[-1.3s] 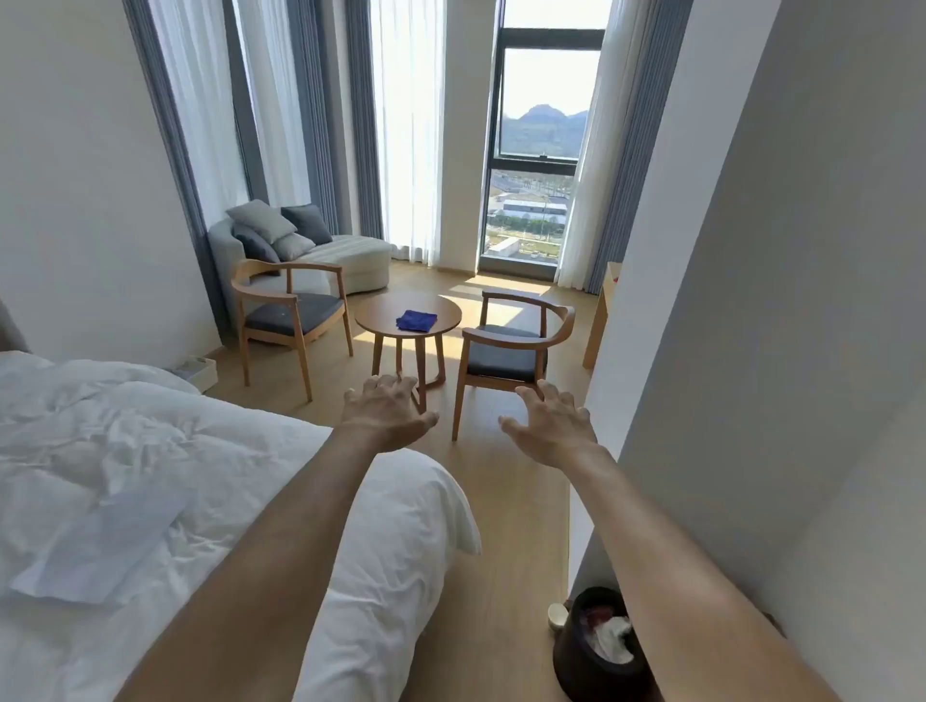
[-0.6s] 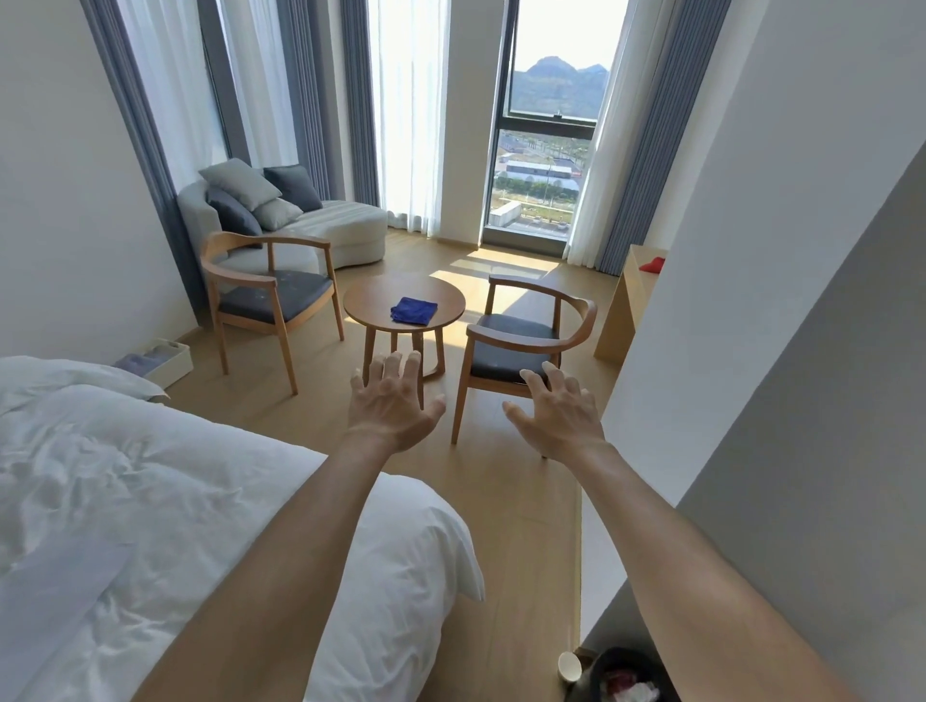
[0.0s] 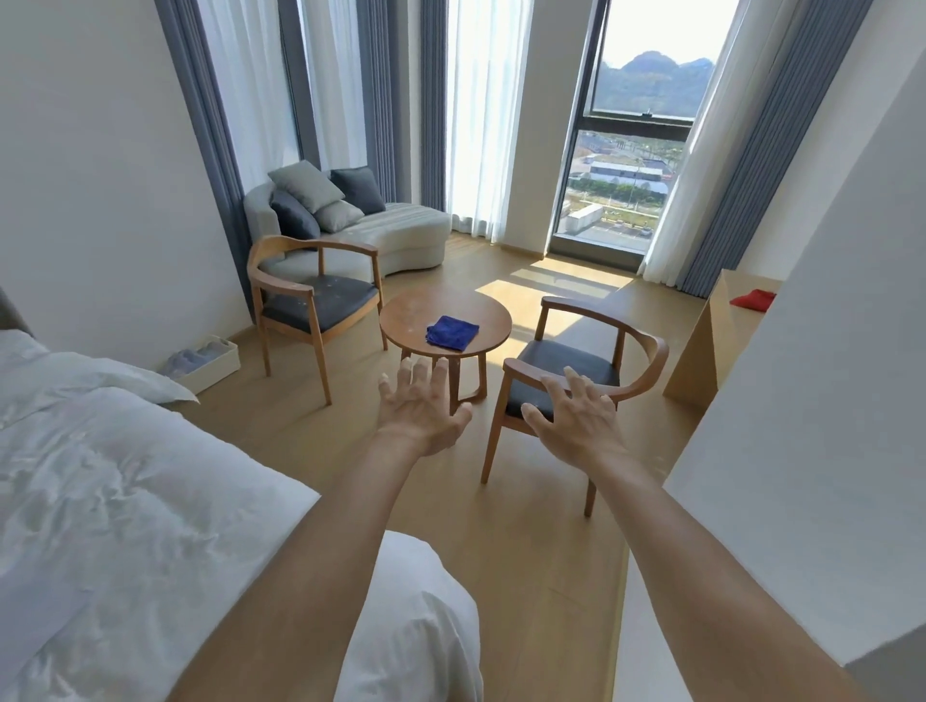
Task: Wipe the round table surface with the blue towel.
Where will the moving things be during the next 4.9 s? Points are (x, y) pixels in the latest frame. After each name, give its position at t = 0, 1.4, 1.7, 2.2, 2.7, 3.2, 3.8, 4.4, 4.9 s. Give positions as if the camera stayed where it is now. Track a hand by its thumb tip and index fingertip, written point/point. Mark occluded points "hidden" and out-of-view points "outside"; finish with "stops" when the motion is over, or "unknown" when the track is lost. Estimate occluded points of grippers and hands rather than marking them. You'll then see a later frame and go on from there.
left hand: (469, 401)/(444, 354) (452, 276)/(432, 261) (446, 266)/(426, 252) (439, 264)/(422, 254) (434, 273)/(429, 264) (441, 305)/(438, 297) (445, 331)/(446, 322) stops
right hand: (525, 404)/(543, 376) (486, 271)/(491, 261) (475, 262)/(478, 256) (462, 264)/(465, 259) (445, 270)/(454, 267) (448, 301)/(459, 298) (449, 333)/(456, 326) (454, 332)/(457, 328) (441, 333)/(450, 325)

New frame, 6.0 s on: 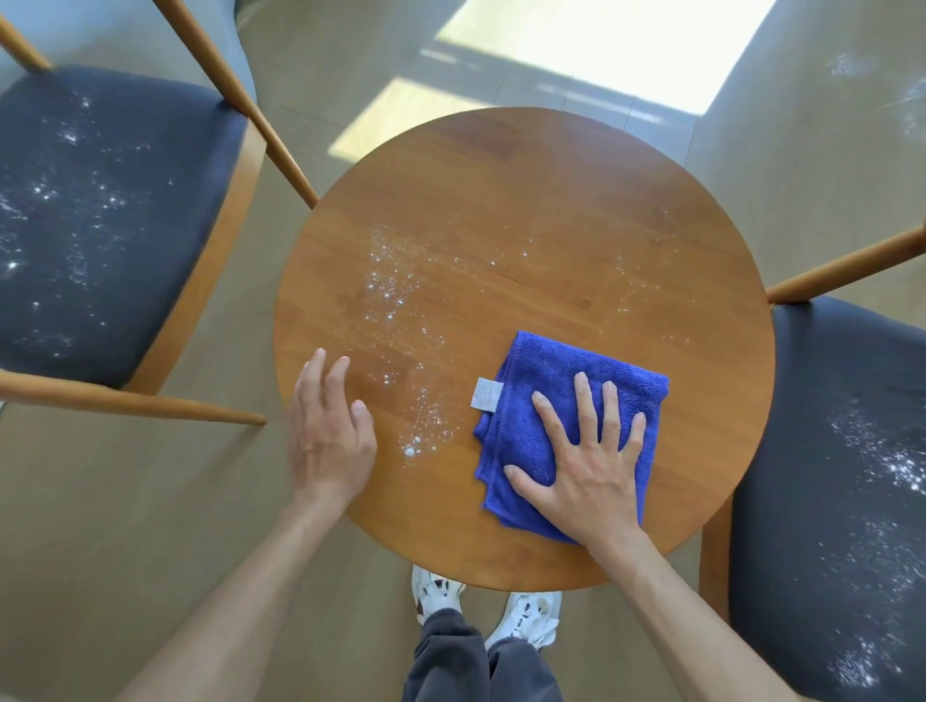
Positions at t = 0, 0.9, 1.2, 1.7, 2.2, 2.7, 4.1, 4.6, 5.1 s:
blue towel: (569, 437) (485, 481) (432, 462) (385, 397) (375, 338) (376, 304) (667, 287) (710, 311) (676, 242)
left hand: (352, 401)/(343, 362) (280, 385)/(269, 374) (277, 386)/(275, 372) (254, 356)/(279, 368) (256, 301)/(279, 316) (279, 304)/(275, 311) (476, 319)/(439, 291) (477, 322)/(443, 291) (471, 326)/(444, 290)
right hand: (512, 464)/(541, 398) (424, 519)/(439, 437) (369, 505)/(386, 420) (320, 436)/(343, 356) (319, 375)/(331, 300) (326, 328)/(336, 263) (618, 289)/(646, 246) (658, 307)/(705, 269) (613, 228)/(672, 191)

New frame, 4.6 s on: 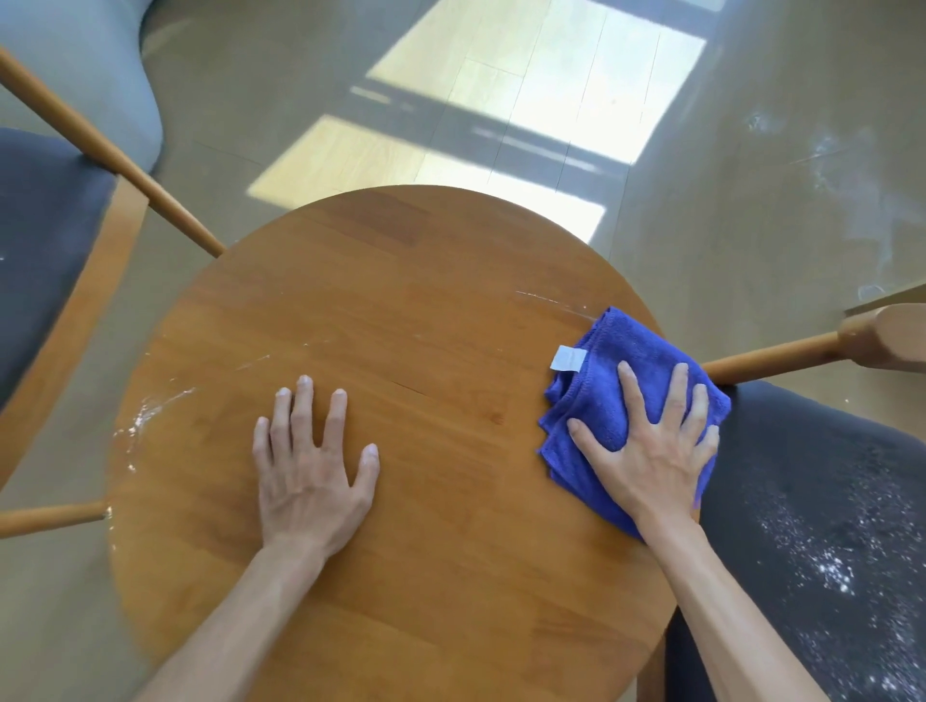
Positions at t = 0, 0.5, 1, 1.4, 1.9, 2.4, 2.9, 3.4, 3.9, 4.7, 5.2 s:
blue towel: (632, 423) (595, 342) (454, 314) (266, 346) (147, 475) (177, 588) (287, 532) (548, 507) (478, 592) (194, 591) (346, 665)
left hand: (369, 447)/(334, 401) (363, 449)/(335, 399) (317, 504)/(311, 452) (237, 555)/(233, 503) outside outside (102, 559)/(90, 516) (73, 553)/(79, 525) (41, 569)/(74, 529) (58, 575)/(99, 550) (153, 601)/(113, 584)
right hand: (576, 421)/(627, 370) (528, 324)/(590, 282) (383, 316)/(438, 257) (196, 380)/(234, 303) (73, 531)/(98, 449) (120, 641)/(125, 613) (258, 554)/(256, 496) (516, 514)/(541, 466) (432, 597)/(469, 544) (138, 651)/(161, 564) outside/(330, 630)

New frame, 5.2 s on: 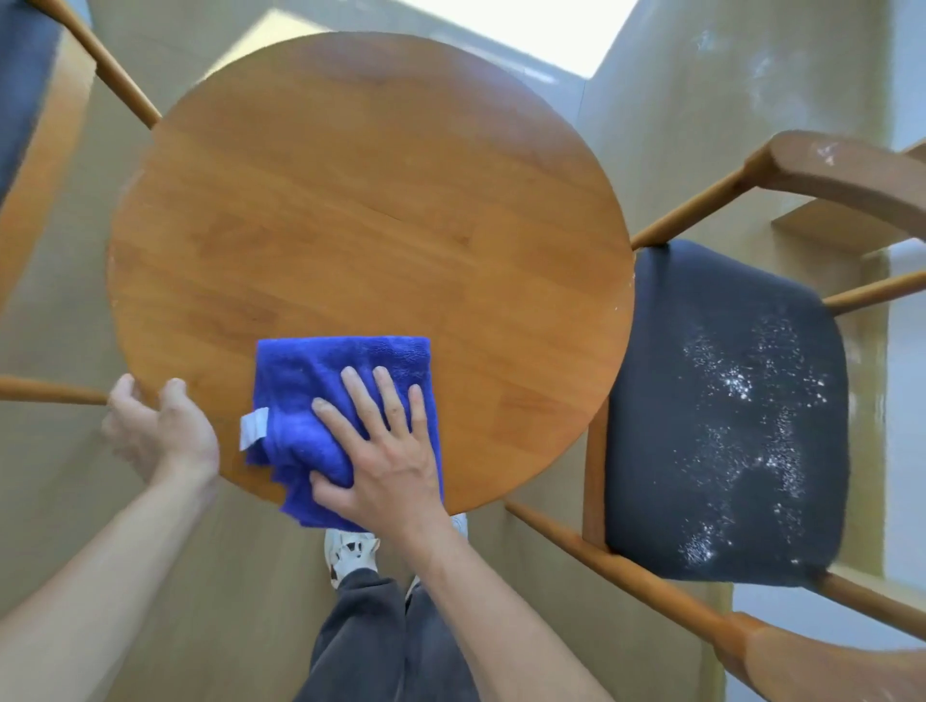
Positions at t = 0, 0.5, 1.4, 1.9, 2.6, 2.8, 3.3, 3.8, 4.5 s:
blue towel: (344, 427) (541, 382) (588, 276) (474, 249) (209, 186) (153, 216) (181, 367) (291, 446) (486, 452)
left hand: (168, 379)/(125, 376) (316, 365)/(287, 326) (344, 345)/(328, 308) (278, 310)/(265, 271) (49, 334)/(48, 307) (15, 347)/(9, 325) (8, 330)/(9, 309) (139, 345)/(119, 318) (324, 338)/(297, 307)
right hand: (324, 459)/(329, 400) (507, 402)/(524, 354) (552, 255)/(603, 229) (417, 251)/(464, 210) (131, 209)/(181, 147) (85, 248)/(110, 194) (152, 416)/(124, 374) (267, 504)/(239, 455) (471, 500)/(469, 438)

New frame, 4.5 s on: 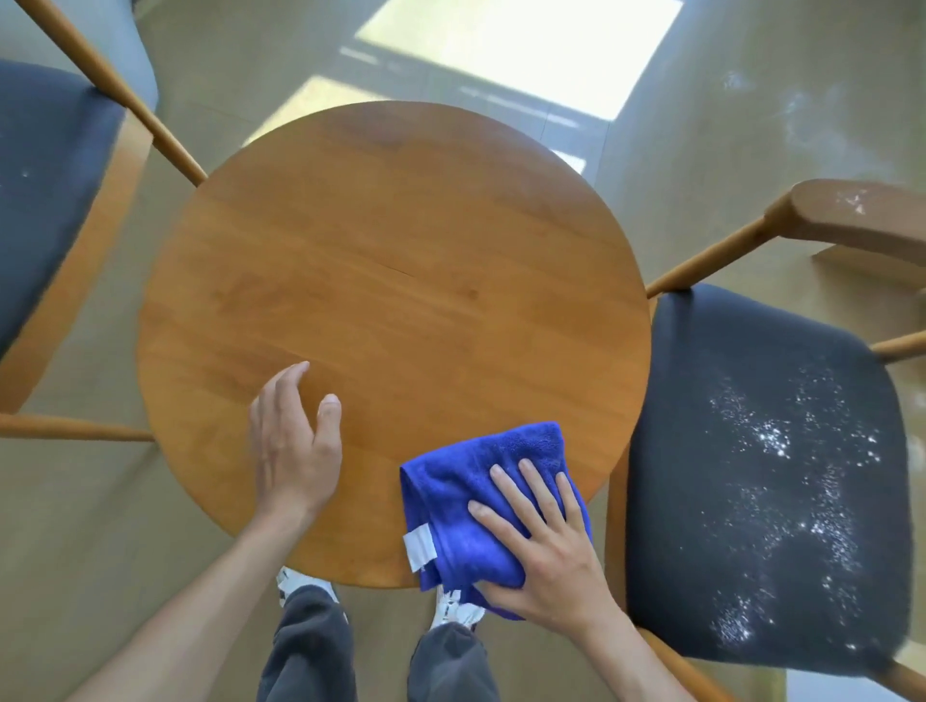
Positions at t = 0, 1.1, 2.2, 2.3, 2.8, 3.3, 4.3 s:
blue towel: (492, 514) (598, 290) (355, 159) (332, 162) (201, 242) (207, 398) (382, 464)
left hand: (327, 398)/(306, 365) (394, 367)/(378, 341) (334, 330)/(318, 311) (296, 324)/(283, 307) (79, 314)/(83, 310) (54, 325)/(58, 319) (294, 412)/(305, 398)
right hand: (475, 565)/(474, 498) (549, 277)/(611, 245) (297, 172)/(336, 122) (274, 176)/(311, 125) (142, 265)/(167, 214) (164, 435)/(166, 388) (426, 397)/(432, 382)

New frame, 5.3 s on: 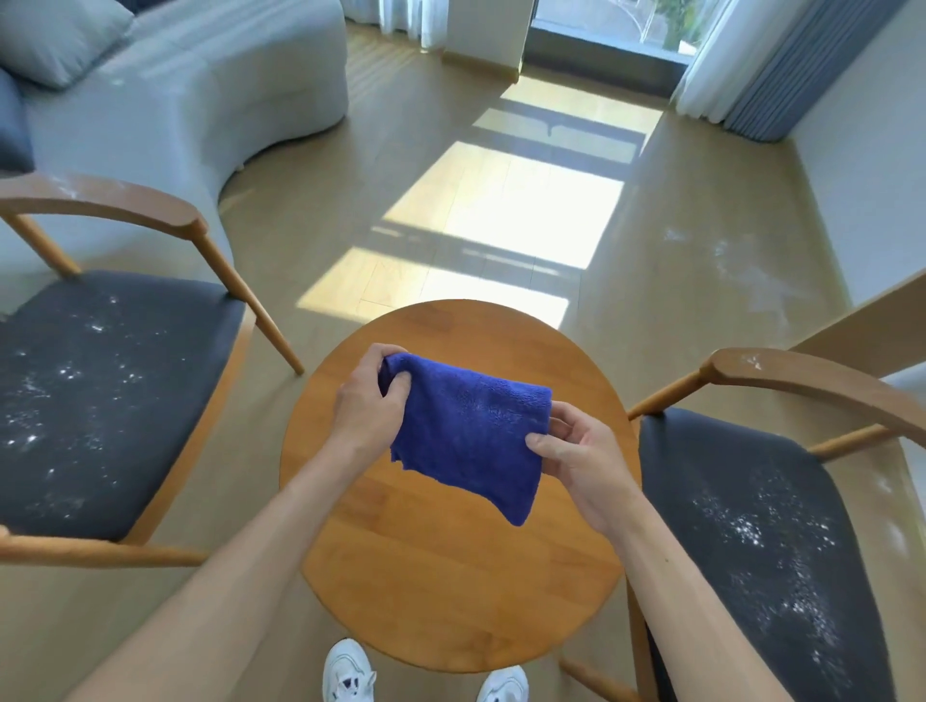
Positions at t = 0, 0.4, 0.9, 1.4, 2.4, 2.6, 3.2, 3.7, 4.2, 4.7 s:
blue towel: (467, 431) (516, 428) (516, 385) (503, 338) (542, 302) (551, 311) (532, 334) (544, 325) (524, 334) (512, 330)
left hand: (399, 371)/(411, 358) (519, 413)/(492, 410) (518, 330)/(518, 328) (495, 252)/(513, 256) (348, 154)/(419, 195) (347, 170)/(409, 220) (451, 195)/(486, 224) (433, 191)/(473, 221) (489, 196)/(500, 187) (489, 182)/(510, 175)
right hand: (528, 442)/(516, 409) (525, 387)/(524, 360) (537, 329)/(524, 283) (583, 298)/(532, 229) (716, 232)/(669, 241) (655, 234)/(632, 234) (629, 224)/(601, 238) (609, 233)/(574, 239) (568, 268)/(543, 263) (566, 292)/(495, 251)

